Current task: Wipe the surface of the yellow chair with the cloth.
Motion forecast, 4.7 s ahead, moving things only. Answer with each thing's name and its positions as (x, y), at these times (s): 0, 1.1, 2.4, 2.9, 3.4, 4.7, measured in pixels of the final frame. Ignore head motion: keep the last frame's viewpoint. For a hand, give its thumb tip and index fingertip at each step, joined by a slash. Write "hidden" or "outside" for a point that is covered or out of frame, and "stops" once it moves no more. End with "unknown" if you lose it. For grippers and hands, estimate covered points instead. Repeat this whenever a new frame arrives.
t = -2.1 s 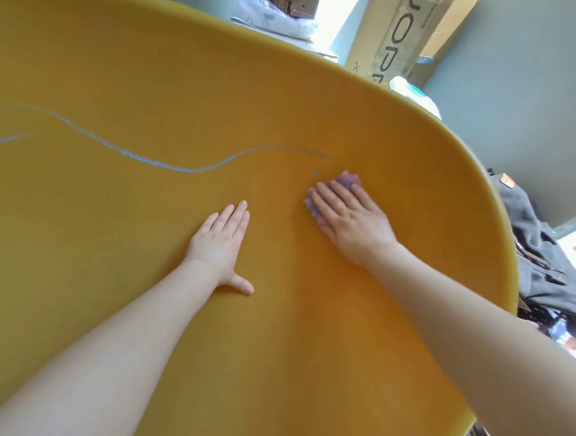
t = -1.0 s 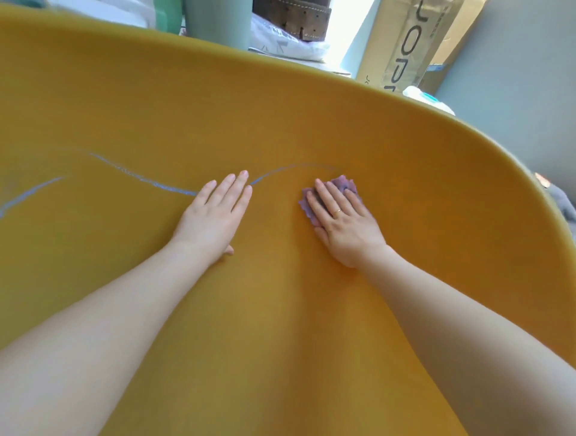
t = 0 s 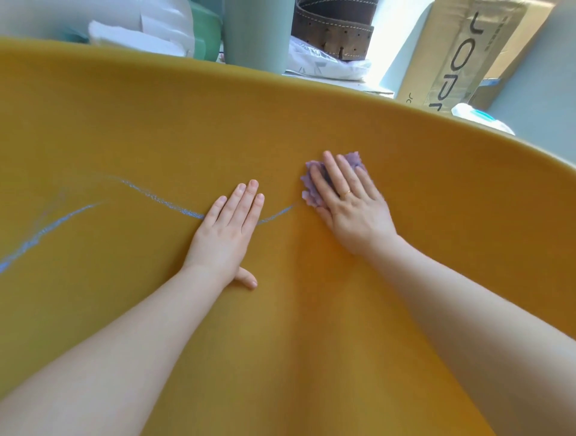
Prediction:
pink and blue cloth: (334, 180) (286, 266) (285, 244) (315, 303) (309, 341) (309, 185)
left hand: (264, 280)/(258, 188) (215, 266)/(221, 173) (214, 266)/(222, 174) (238, 274)/(260, 279) (296, 326)/(303, 320) (185, 242)/(185, 149)
right hand: (316, 199)/(319, 167) (273, 295)/(281, 264) (311, 225)/(321, 221) (329, 246)/(347, 261) (328, 279)/(317, 290) (278, 176)/(291, 154)

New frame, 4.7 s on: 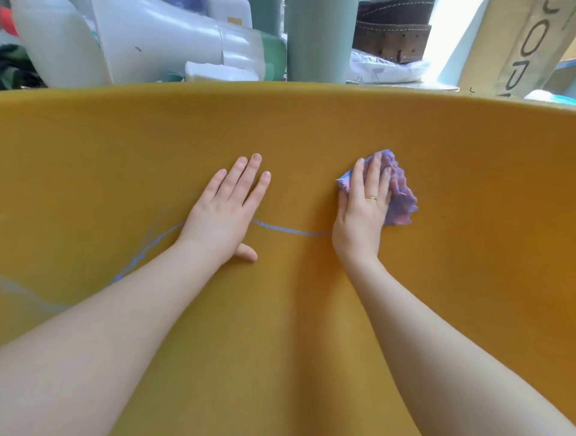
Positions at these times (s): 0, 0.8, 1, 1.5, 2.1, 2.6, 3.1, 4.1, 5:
pink and blue cloth: (382, 191) (359, 137) (324, 213) (318, 177) (274, 268) (276, 116) (245, 277) (229, 269) (192, 285)
left hand: (262, 254)/(265, 165) (262, 252)/(261, 165) (262, 250)/(262, 163) (248, 265)/(231, 165) (233, 257)/(232, 166) (191, 275)/(183, 173) (205, 253)/(185, 166) (159, 282)/(132, 170) (126, 283)/(89, 180)
right hand: (349, 184)/(360, 161) (323, 148)/(338, 111) (295, 231)/(294, 201) (290, 190)/(294, 156) (246, 287)/(245, 254) (245, 136)/(249, 96) (217, 299)/(213, 269) (201, 289)/(200, 258) (164, 316)/(152, 278)

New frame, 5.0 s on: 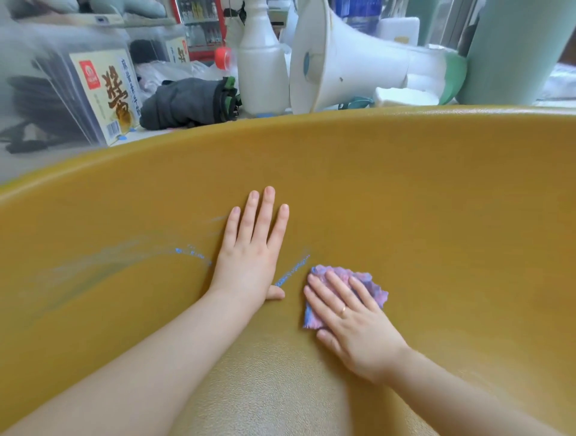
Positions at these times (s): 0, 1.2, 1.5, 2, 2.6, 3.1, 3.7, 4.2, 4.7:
pink and blue cloth: (342, 297) (303, 339) (301, 207) (270, 311) (288, 267) (209, 305) (224, 243) (128, 269) (266, 172)
left hand: (288, 284)/(284, 193) (234, 302)/(231, 196) (232, 299)/(232, 196) (223, 300)/(236, 195) (173, 315)/(194, 216) (155, 235)/(168, 157) (85, 183)/(106, 123) (74, 185)/(104, 128) (58, 180)/(99, 123)
right hand: (316, 320)/(306, 283) (282, 359)/(268, 319) (274, 219)/(271, 184) (242, 330)/(242, 289) (256, 267)/(270, 237) (168, 317)/(193, 265) (189, 245)/(212, 205) (73, 284)/(116, 223) (237, 175)/(267, 142)

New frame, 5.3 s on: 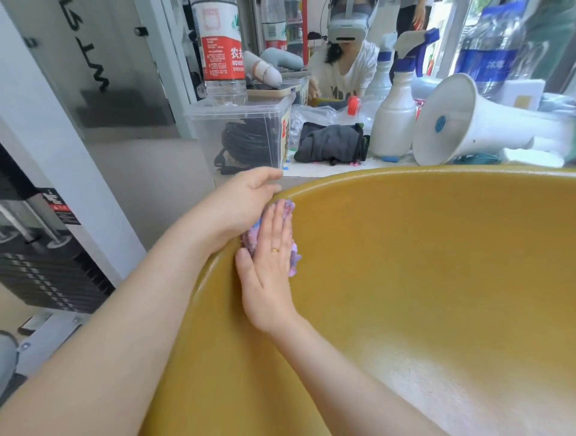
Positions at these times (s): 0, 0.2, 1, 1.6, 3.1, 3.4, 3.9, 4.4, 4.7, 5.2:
pink and blue cloth: (273, 241) (242, 286) (228, 336) (308, 229) (346, 372) (375, 272) (362, 344) (410, 326) (456, 288) outside
left hand: (278, 186)/(289, 173) (246, 224)/(262, 205) (231, 238)/(246, 218) (229, 242)/(247, 212) (315, 364)/(312, 267) (319, 364)/(315, 269) (322, 370)/(317, 272) (374, 404)/(357, 324) (370, 424)/(354, 321) (356, 414)/(335, 336)
right hand: (239, 247)/(274, 206) (206, 304)/(237, 248) (193, 362)/(205, 299) (282, 230)/(300, 196) (324, 387)/(313, 349) (350, 283)/(349, 256) (343, 367)/(337, 321) (388, 344)/(379, 307) (427, 285)/(445, 259) outside

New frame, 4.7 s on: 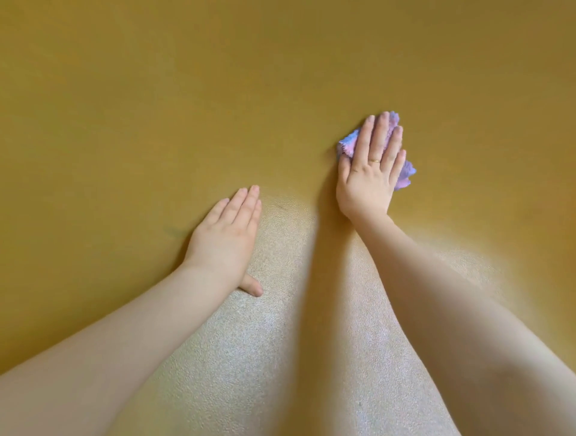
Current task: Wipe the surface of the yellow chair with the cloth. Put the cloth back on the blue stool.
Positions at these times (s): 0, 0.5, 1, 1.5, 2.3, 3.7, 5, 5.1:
pink and blue cloth: (378, 153) (265, 330) (315, 301) (225, 211) outside outside hidden hidden
left hand: (266, 286)/(259, 188) (240, 276)/(221, 197) (129, 348)/(105, 244) (106, 397)/(47, 252) (231, 421)/(254, 322) outside/(256, 409) unknown
right hand: (348, 150)/(374, 118) (240, 362)/(229, 311) (316, 280)/(301, 300) (209, 207)/(195, 183) (363, 423)/outside (351, 430)/outside unknown

